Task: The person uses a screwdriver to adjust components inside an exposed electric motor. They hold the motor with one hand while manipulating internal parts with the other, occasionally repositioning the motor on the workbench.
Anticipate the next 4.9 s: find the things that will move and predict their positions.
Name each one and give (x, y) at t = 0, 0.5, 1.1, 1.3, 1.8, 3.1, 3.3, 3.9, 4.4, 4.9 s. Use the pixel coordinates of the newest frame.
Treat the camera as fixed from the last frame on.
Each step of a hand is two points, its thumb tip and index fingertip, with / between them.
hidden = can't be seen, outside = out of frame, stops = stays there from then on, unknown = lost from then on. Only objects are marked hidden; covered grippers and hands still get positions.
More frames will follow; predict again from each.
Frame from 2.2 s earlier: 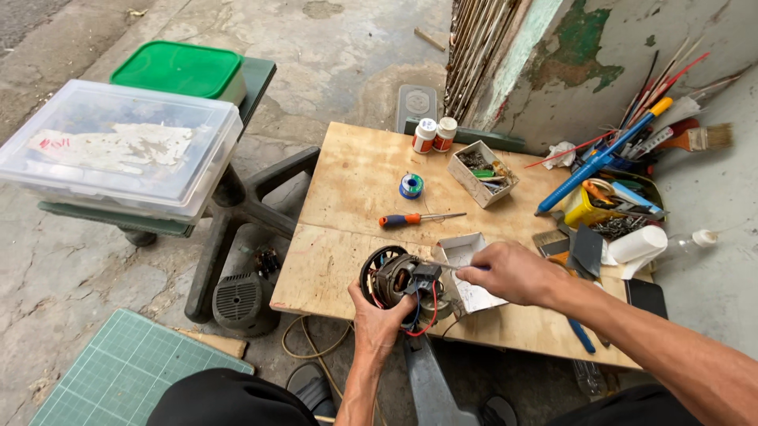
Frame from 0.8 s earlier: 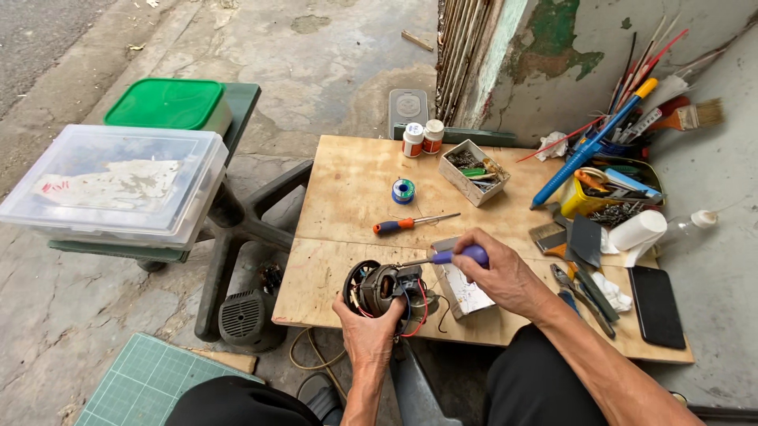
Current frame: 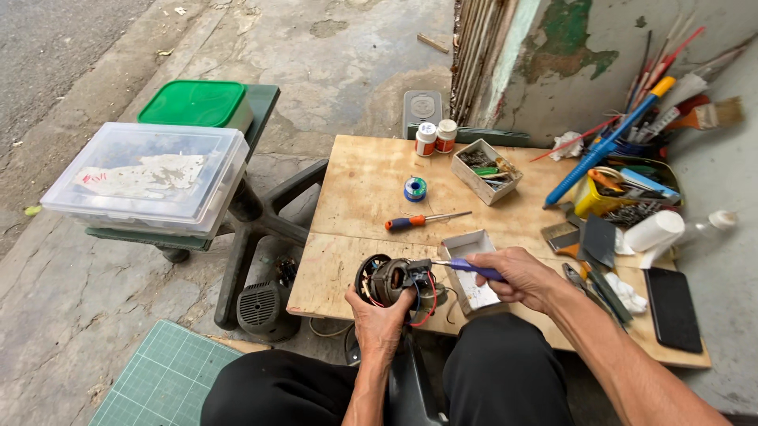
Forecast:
exposed electric fan motor: (394, 283) (397, 279) (394, 273) (400, 268) (404, 271) stops
purple-handled screwdriver: (459, 265) (456, 260) (453, 258) (457, 251) (456, 254) (455, 256) (453, 255) (448, 235) stops
left hand: (411, 287)/(363, 285) (409, 286)/(363, 281) (409, 282)/(361, 276) (405, 269)/(352, 258) (403, 229)/(409, 255) (402, 229)/(409, 256) (403, 230)/(407, 259) (413, 237)/(404, 256) (409, 234)/(408, 256) (407, 232)/(405, 253)
right hand: (469, 254)/(473, 267) (456, 270)/(467, 258) (450, 266)/(462, 254) (456, 245)/(470, 256) (451, 259)/(455, 271) (447, 244)/(455, 260) (459, 267)/(457, 256) (467, 211)/(463, 223) (466, 237)/(472, 238) (461, 214)/(461, 223)

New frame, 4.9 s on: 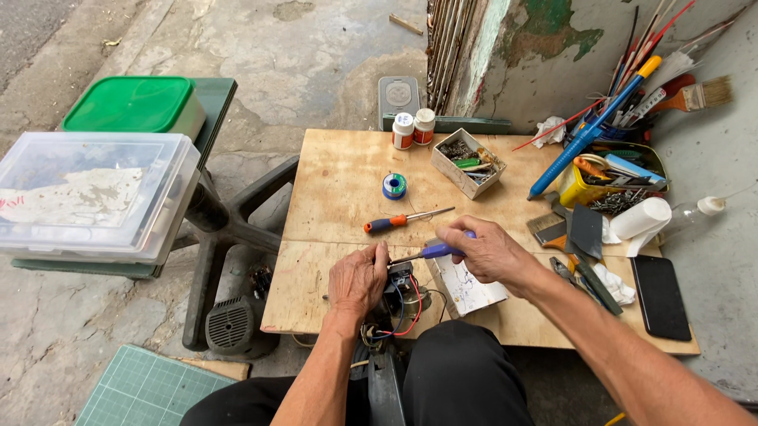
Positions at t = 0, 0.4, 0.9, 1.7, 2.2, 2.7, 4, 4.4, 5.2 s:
purple-handled screwdriver: (431, 251) (433, 257) (433, 266) (431, 260) stops
right hand: (442, 224)/(442, 232) (442, 262)/(432, 246) (438, 275)/(442, 260) (430, 267)/(434, 255) (426, 271)/(448, 266) (427, 277)/(446, 287) (449, 264)/(448, 257) stops

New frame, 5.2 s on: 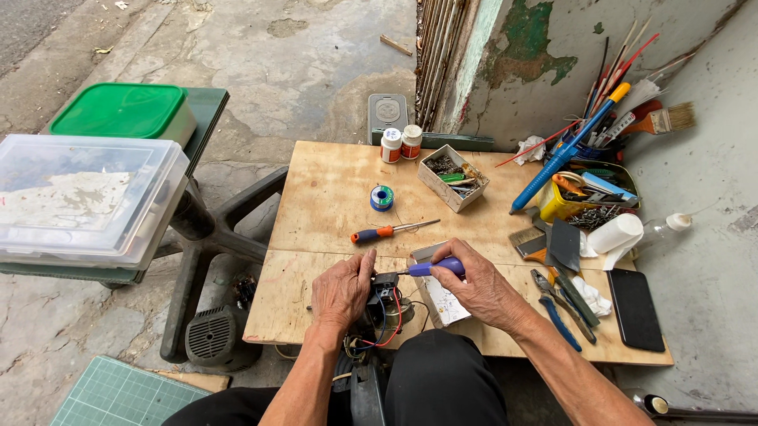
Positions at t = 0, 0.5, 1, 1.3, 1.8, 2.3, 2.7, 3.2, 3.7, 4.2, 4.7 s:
left hand: (373, 252)/(369, 278) (370, 250)/(369, 278) (361, 247)/(368, 272) (357, 248)/(365, 256) (354, 249)/(363, 256) (352, 248)/(362, 256) (354, 249)/(363, 258) (353, 247)/(363, 258) (354, 247)/(364, 260) (354, 247)/(364, 265) (360, 249)/(372, 275)
right hand: (432, 274)/(432, 265) (434, 248)/(436, 256) (444, 267)/(425, 258) (411, 267)/(419, 282) (413, 276)/(407, 259) (424, 282)/(423, 269) (419, 288)/(435, 284) (414, 278)/(425, 287) (408, 262)/(424, 283) (413, 267)/(417, 276) (451, 235)/(437, 252)

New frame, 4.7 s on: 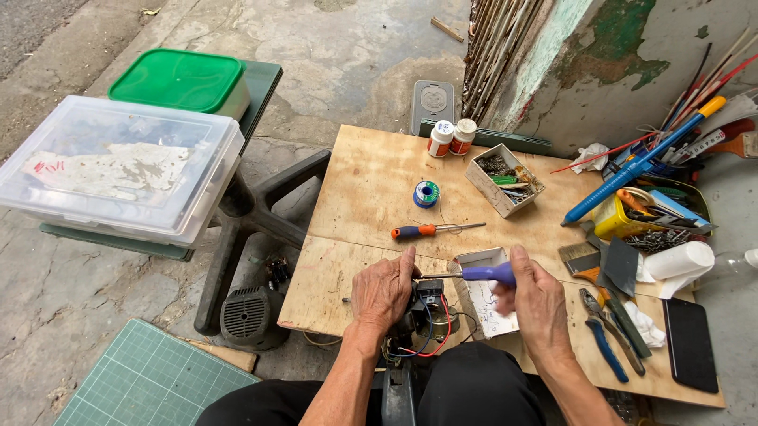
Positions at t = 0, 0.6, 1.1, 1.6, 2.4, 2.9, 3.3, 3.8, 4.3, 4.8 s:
right hand: (520, 251)/(497, 266) (492, 275)/(484, 272) (494, 278)/(498, 267) (496, 279)/(500, 269) (496, 283)/(494, 270) (494, 273)/(498, 258) (500, 279)/(496, 270) (499, 279)/(500, 254) (496, 276)/(498, 250) (508, 246)/(507, 248)

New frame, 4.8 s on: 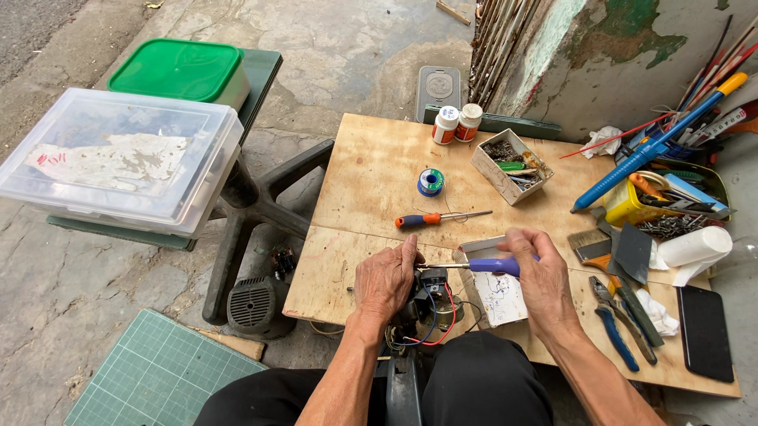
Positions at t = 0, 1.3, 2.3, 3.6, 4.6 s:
purple-handled screwdriver: (477, 265) (479, 266) (479, 259) (564, 270) (532, 282)
left hand: (416, 237)/(421, 268) (417, 238)/(421, 269) (420, 240)/(423, 269) (420, 242)/(424, 273) (398, 247)/(406, 231)
right hand: (513, 232)/(512, 234) (513, 250)/(499, 253) (499, 264)/(499, 242) (584, 287)/(575, 277) (420, 261)/(426, 270)

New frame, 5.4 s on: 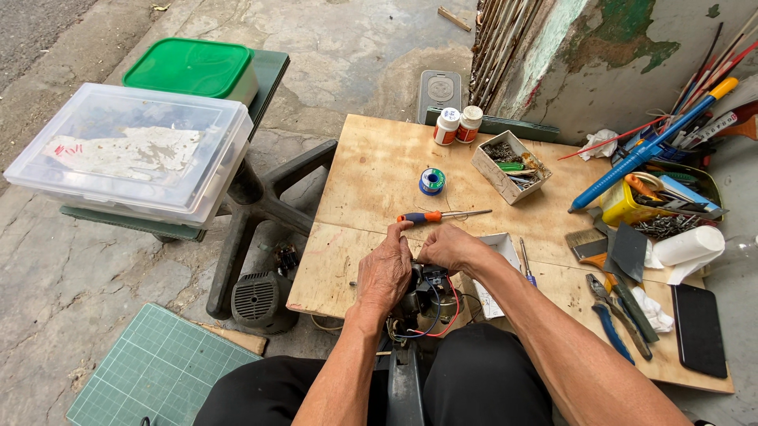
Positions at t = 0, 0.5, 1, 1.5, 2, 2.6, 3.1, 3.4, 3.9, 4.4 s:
purple-handled screwdriver: (529, 277) (529, 277) (529, 277) (529, 277) (529, 277) (529, 277) (537, 283) (546, 286) (569, 300) (475, 330)
left hand: (401, 241)/(410, 228) (401, 241)/(410, 227) (402, 240)/(411, 228) (403, 254)/(412, 238) (415, 327)/(368, 293) (414, 320)/(392, 268) (412, 325)/(395, 272) stops
right hand: (423, 260)/(424, 266) (432, 256)/(435, 264) (459, 282)/(450, 274) (451, 282)/(438, 274) (450, 275)/(434, 280) (606, 299)/(602, 298) (539, 301)/(545, 293) (540, 303)/(542, 300) (598, 310)/(617, 293) (493, 319)/(505, 314)

